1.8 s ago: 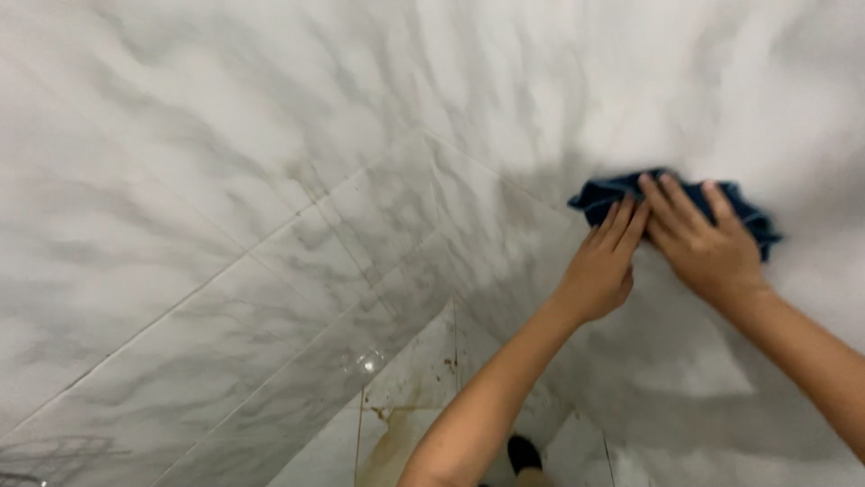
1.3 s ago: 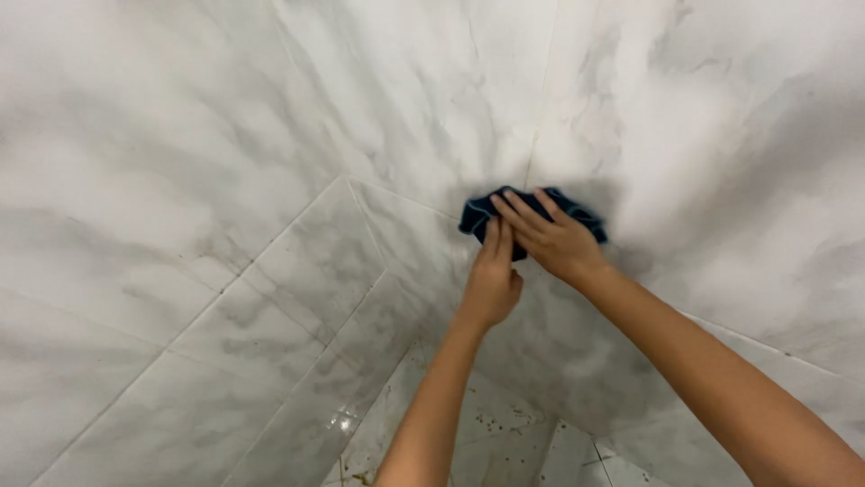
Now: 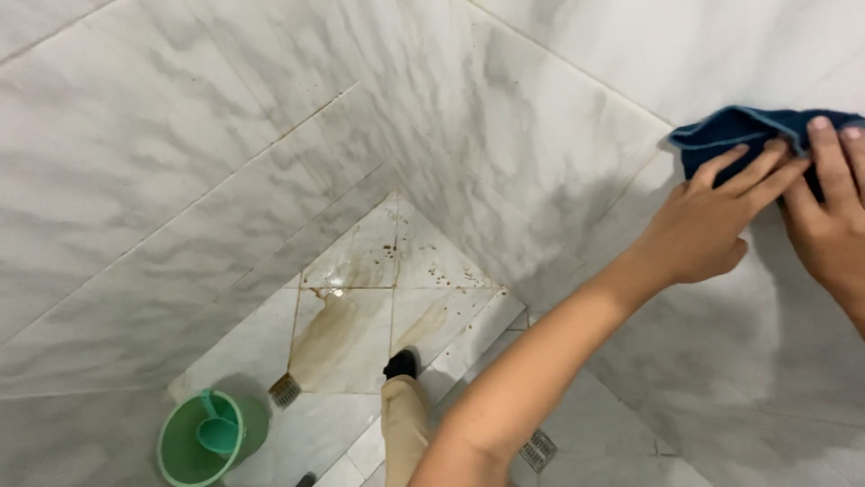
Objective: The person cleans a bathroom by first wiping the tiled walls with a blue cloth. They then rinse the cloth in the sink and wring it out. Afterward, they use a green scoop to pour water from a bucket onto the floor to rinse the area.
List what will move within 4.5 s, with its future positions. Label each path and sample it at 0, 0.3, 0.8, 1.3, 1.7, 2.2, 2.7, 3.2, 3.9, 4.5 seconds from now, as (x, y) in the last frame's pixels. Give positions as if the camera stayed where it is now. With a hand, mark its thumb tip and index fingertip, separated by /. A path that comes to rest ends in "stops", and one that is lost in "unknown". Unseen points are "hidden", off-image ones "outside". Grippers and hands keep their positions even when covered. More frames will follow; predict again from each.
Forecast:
blue cloth: (770, 142) (640, 190) (429, 323) (393, 389) (375, 382) (381, 432) outside outside outside outside
left hand: (726, 229)/(800, 163) (616, 254)/(644, 188) (421, 307)/(392, 296) (392, 376)/(364, 368) (399, 386)/(340, 387) (348, 428)/(356, 434) outside outside unknown
right hand: (787, 169)/(790, 150) (648, 222)/(655, 190) (429, 304)/(443, 314) (408, 380)/(405, 390) (399, 377)/(394, 378) (393, 406)/(392, 402) outside outside outside unknown

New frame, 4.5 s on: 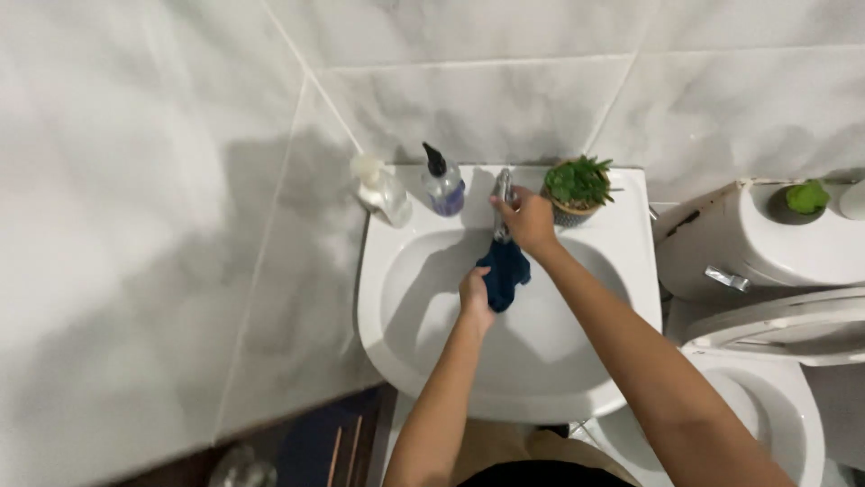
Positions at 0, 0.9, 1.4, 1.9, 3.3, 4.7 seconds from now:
blue cloth: (504, 273) (493, 288) (495, 279) (520, 287) (489, 303) (510, 288)
left hand: (494, 263)/(488, 266) (474, 267)/(467, 268) (492, 302)/(486, 260) (494, 288)/(496, 265) (502, 272)/(506, 283) (510, 261)/(506, 264)
right hand: (494, 197)/(514, 190) (522, 282)/(524, 285) (483, 264)/(486, 263) (542, 273)/(555, 283) (466, 316)/(477, 310) (521, 255)/(516, 288)

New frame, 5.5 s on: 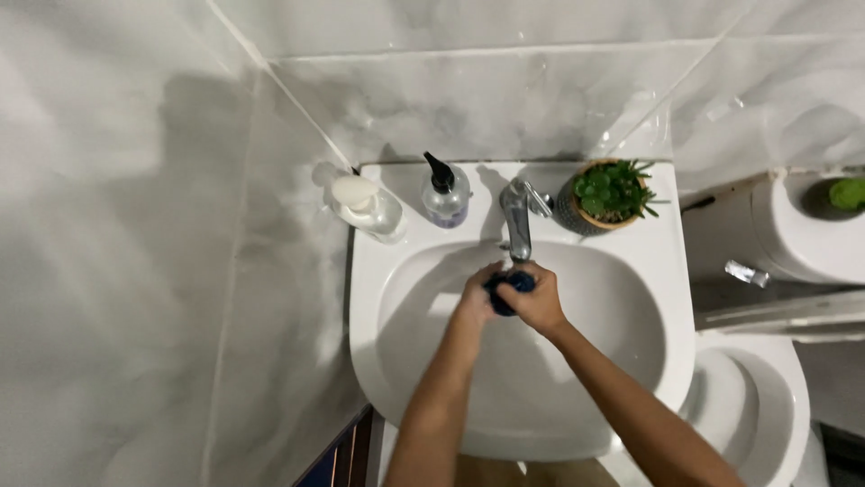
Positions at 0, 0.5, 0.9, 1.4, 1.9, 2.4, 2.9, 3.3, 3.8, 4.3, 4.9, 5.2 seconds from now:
blue cloth: (507, 289) (493, 331) (494, 320) (492, 305) (507, 328) (511, 326) (509, 296) (513, 287) (502, 328) (493, 371) (496, 347) (481, 347)
left hand: (493, 259)/(493, 273) (535, 288)/(517, 299) (490, 267)/(486, 289) (483, 287)/(478, 281) (519, 316)/(498, 284) (510, 297)/(506, 301) (536, 294)/(506, 284) (491, 271)/(499, 275) (542, 282)/(523, 301) (532, 323)/(526, 344) (512, 329)/(512, 336) (478, 300)/(475, 321)
right hand: (498, 291)/(506, 282) (481, 356)/(484, 341) (488, 343)/(488, 332) (510, 314)/(539, 281) (519, 285)/(515, 311) (541, 290)/(518, 311) (528, 274)/(520, 281) (529, 260)/(530, 265) (488, 338)/(504, 343) (494, 394)/(493, 387) (486, 366)/(497, 340) (527, 242)/(531, 215)

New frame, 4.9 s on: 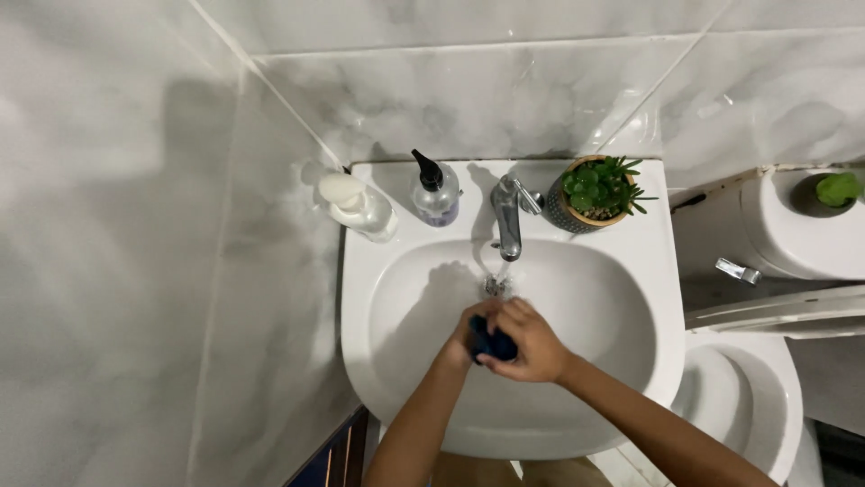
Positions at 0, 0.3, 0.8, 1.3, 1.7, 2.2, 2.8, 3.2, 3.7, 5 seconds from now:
blue cloth: (491, 341) (477, 342) (478, 353) (478, 357) (506, 348) (560, 312) (531, 347) (509, 364) (514, 365) outside
left hand: (507, 324)/(507, 331) (473, 296)/(471, 316) (469, 310)/(464, 323) (466, 313)/(465, 328) (477, 302)/(476, 318) (550, 293)/(552, 285) (577, 310)/(584, 310) (579, 312)/(588, 320) (570, 305)/(581, 308) (848, 485)/(792, 423)
right hand: (480, 358)/(490, 333) (519, 234)/(523, 207) (514, 197)/(517, 197) (542, 339)/(532, 336) (509, 341)/(515, 327) (563, 293)/(560, 298) (512, 361)/(536, 360) (506, 368)/(516, 359) (500, 358)/(519, 359) outside

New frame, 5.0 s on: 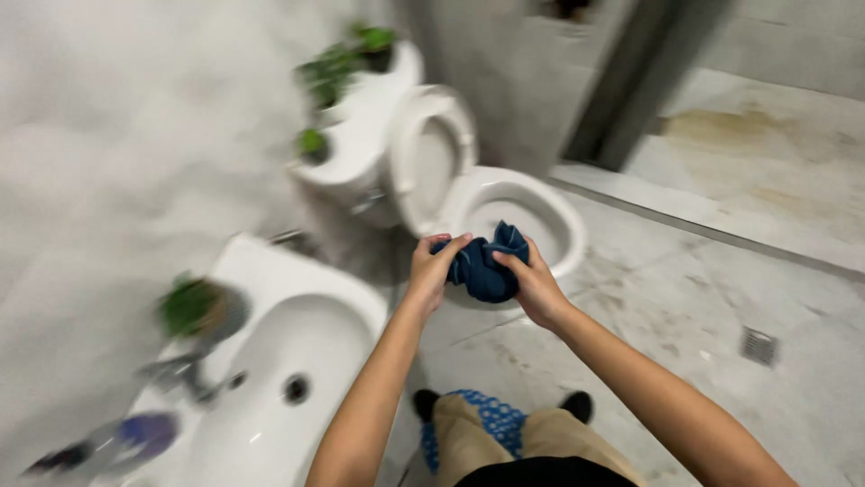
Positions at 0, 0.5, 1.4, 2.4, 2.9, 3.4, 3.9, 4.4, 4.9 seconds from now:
blue cloth: (484, 266) (818, 315) outside outside outside outside outside outside outside
left hand: (473, 237)/(450, 237) (802, 325)/(772, 302) outside outside outside outside outside outside outside
right hand: (491, 253)/(503, 231) outside outside outside outside outside outside outside outside

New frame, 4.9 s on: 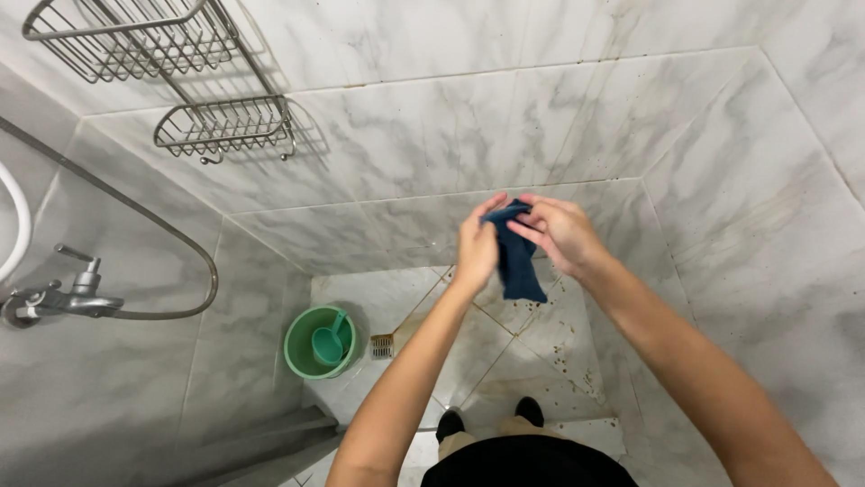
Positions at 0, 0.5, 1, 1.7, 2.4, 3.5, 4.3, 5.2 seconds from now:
blue cloth: (515, 248) (484, 265) (505, 256) (508, 258) (508, 253) (499, 262) (499, 246) (519, 261)
left hand: (491, 228)/(503, 195) (479, 224)/(509, 215) (432, 240)/(455, 238) (455, 225)/(462, 219) (441, 225)/(448, 216) (524, 233)/(521, 227) (500, 212)/(508, 209) (496, 201)/(493, 194)
right hand: (528, 218)/(523, 198) (516, 267)/(518, 250) (557, 234)/(574, 229) (592, 236)/(598, 230) (582, 230)/(586, 215) (517, 231)/(523, 232) (543, 238)/(544, 232) (510, 230)/(523, 244)

